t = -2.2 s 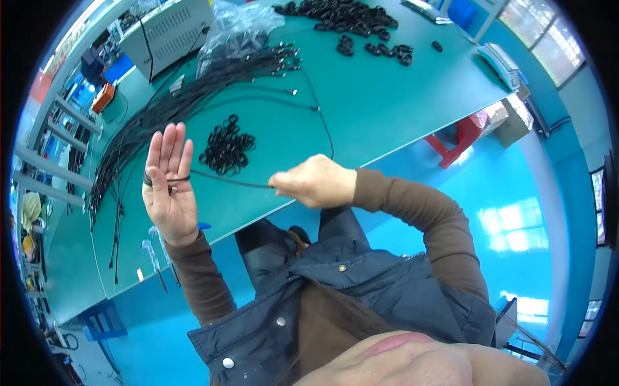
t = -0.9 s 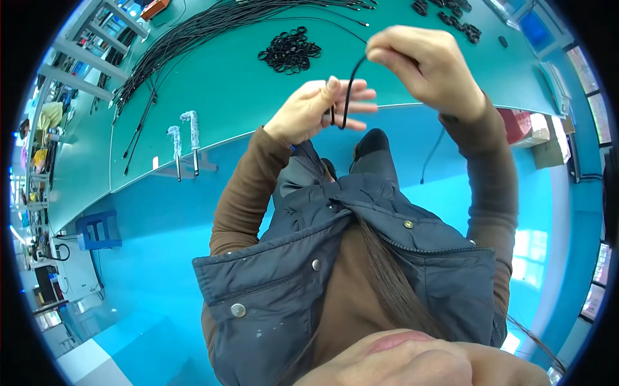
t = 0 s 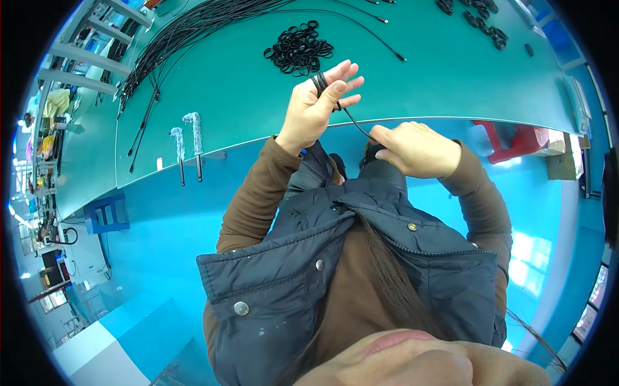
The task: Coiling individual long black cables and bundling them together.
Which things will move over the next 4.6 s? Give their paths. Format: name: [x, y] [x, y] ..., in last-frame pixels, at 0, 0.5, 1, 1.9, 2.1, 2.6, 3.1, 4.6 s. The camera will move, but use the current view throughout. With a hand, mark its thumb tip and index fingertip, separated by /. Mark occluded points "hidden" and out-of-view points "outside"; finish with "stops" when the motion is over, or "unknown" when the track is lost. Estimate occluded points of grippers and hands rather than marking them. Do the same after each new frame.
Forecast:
long black cable: [350, 117] [338, 109] [321, 102] [312, 100] [313, 94] [336, 107] [324, 99] [287, 78]
left hand: [342, 83]/[351, 65] [327, 76]/[329, 60] [334, 105]/[365, 93] [324, 94]/[342, 74] [324, 86]/[332, 67] [350, 115]/[360, 108] [334, 97]/[341, 77] [292, 68]/[294, 46]
right hand: [385, 152]/[385, 144] [380, 142]/[385, 138] [364, 103]/[357, 105] [365, 134]/[359, 132] [374, 153]/[374, 147] [359, 90]/[360, 86] [359, 97]/[358, 92] [361, 115]/[360, 111]

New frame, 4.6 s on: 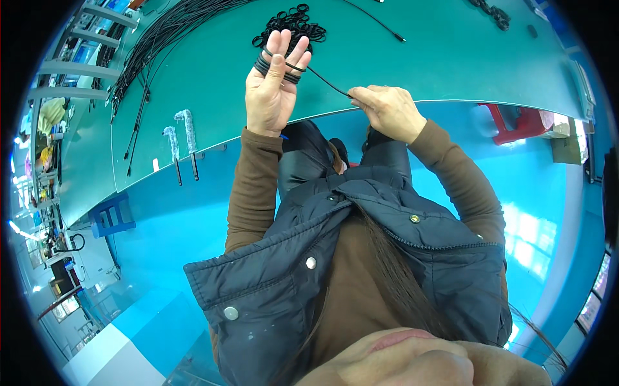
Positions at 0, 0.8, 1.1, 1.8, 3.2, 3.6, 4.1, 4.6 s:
long black cable: [277, 68] [323, 79] [322, 76] [332, 80] [334, 85] [330, 86] [324, 75] [327, 57]
left hand: [280, 56]/[281, 33] [340, 87]/[350, 77] [340, 83]/[352, 77] [344, 87]/[354, 80] [330, 81]/[342, 76] [324, 79]/[338, 74] [317, 71]/[327, 62] [324, 68]/[327, 63]
right hand: [359, 101]/[358, 97] [337, 60]/[322, 59] [348, 40]/[311, 65] [331, 77]/[322, 69] [324, 67]/[322, 80] [309, 69]/[316, 86] [298, 57]/[302, 74] [310, 58]/[312, 58]

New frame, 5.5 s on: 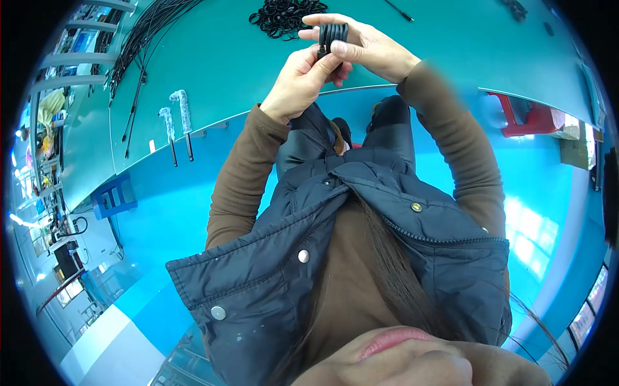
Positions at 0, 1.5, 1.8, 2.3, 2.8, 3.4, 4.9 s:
long black cable: [333, 40] [241, 33] [242, 21] [267, 4] [301, 27] [285, 31] [323, 31]
black rubber band: hidden outside outside [300, 26] [322, 17] [310, 41] [326, 34]
left hand: [340, 59]/[349, 63] [251, 40]/[267, 45] [259, 28]/[274, 31] [286, 7]/[296, 16] [311, 41]/[314, 52] [294, 41]/[305, 56] [336, 56]/[325, 39]
right hand: [326, 46]/[307, 25] outside outside [309, 25]/[300, 26] [351, 28]/[321, 11] [337, 37]/[318, 34] [317, 22]/[314, 25]

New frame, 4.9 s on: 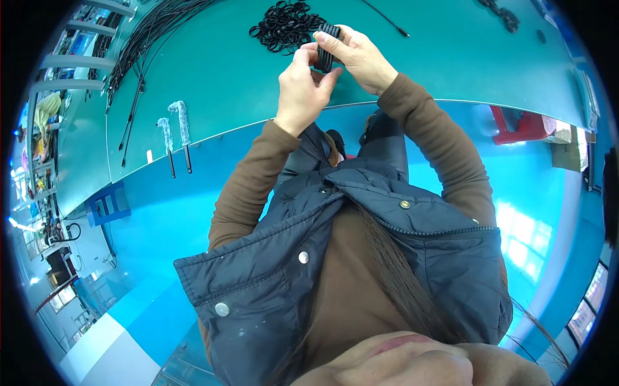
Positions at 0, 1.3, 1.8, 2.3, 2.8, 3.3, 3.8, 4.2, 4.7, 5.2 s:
long black cable: [327, 48] [470, 9] [479, 4] stops
long black cable: hidden outside outside outside outside outside outside [340, 119] [343, 136] [338, 153]
left hand: [336, 72]/[326, 55] [278, 100]/[279, 88] [285, 100]/[284, 88] outside outside outside [328, 48]/[328, 79] [249, 15]/outside [333, 129]/[385, 127] [326, 107]/[358, 88]
right hand: [319, 39]/[316, 41] [466, 13]/[474, 9] outside outside outside [459, 20]/[463, 8] outside [366, 102]/[367, 94] [353, 89]/[351, 85] [369, 106]/[369, 101]

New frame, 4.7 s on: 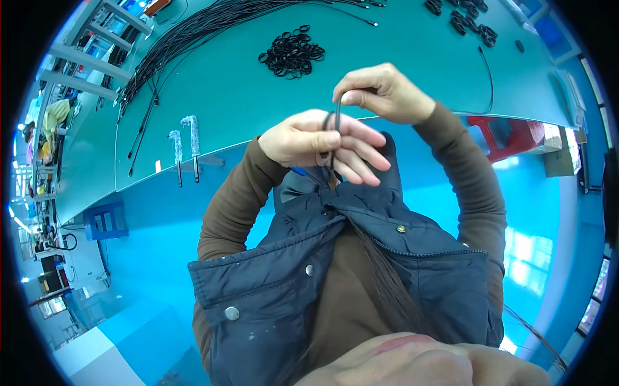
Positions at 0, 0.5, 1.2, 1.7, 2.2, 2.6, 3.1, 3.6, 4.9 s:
long black cable: [338, 108] [335, 125] [323, 131] [290, 99] [319, 121] [304, 106] [317, 97] [328, 97] [321, 102]
left hand: [330, 124]/[373, 126] [324, 112]/[351, 100] [320, 117]/[342, 99] [294, 81]/[314, 62] [323, 114]/[357, 111] [309, 100]/[339, 91] [329, 105]/[342, 95] [342, 122]/[354, 116] [329, 135]/[334, 131]
right hand: [346, 99]/[344, 96] [360, 112]/[360, 108] [354, 114]/[353, 110] [356, 157]/[354, 152] [336, 101]/[333, 103] [343, 119]/[337, 115] [349, 87]/[337, 82] [323, 109]/[308, 104] [308, 120]/[303, 114]

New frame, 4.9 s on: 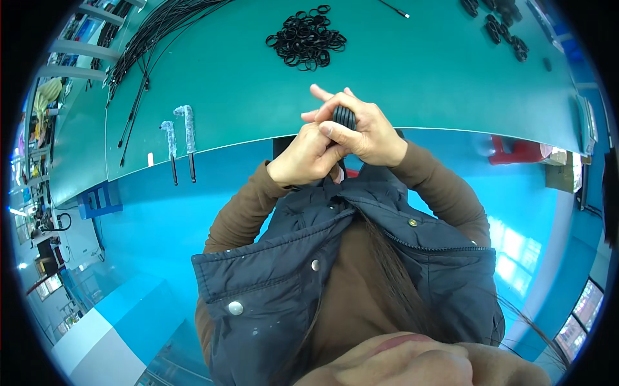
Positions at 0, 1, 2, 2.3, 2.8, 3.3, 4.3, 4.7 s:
long black cable: [343, 120] [294, 5] [332, 23] [329, 15] [340, 29] [353, 41] [363, 35] [400, 32]
black rubber band: hidden [322, 22] [332, 21] [327, 25] [340, 32] [353, 43] [363, 35] [400, 32]
left hand: [345, 146]/[350, 141] [313, 9]/[307, 14] [333, 36]/[326, 32] [338, 36]/[341, 37] [346, 44]/[350, 49] [341, 48]/[345, 45] [356, 50]/[347, 36] [346, 66]/[339, 47]
right hand: [323, 132]/[317, 121] [319, 29]/[318, 29] [346, 18]/outside [338, 31]/[324, 12] [352, 21]/[332, 8] [364, 31]/[348, 22] [378, 34]/[370, 33] [412, 29]/[404, 22]

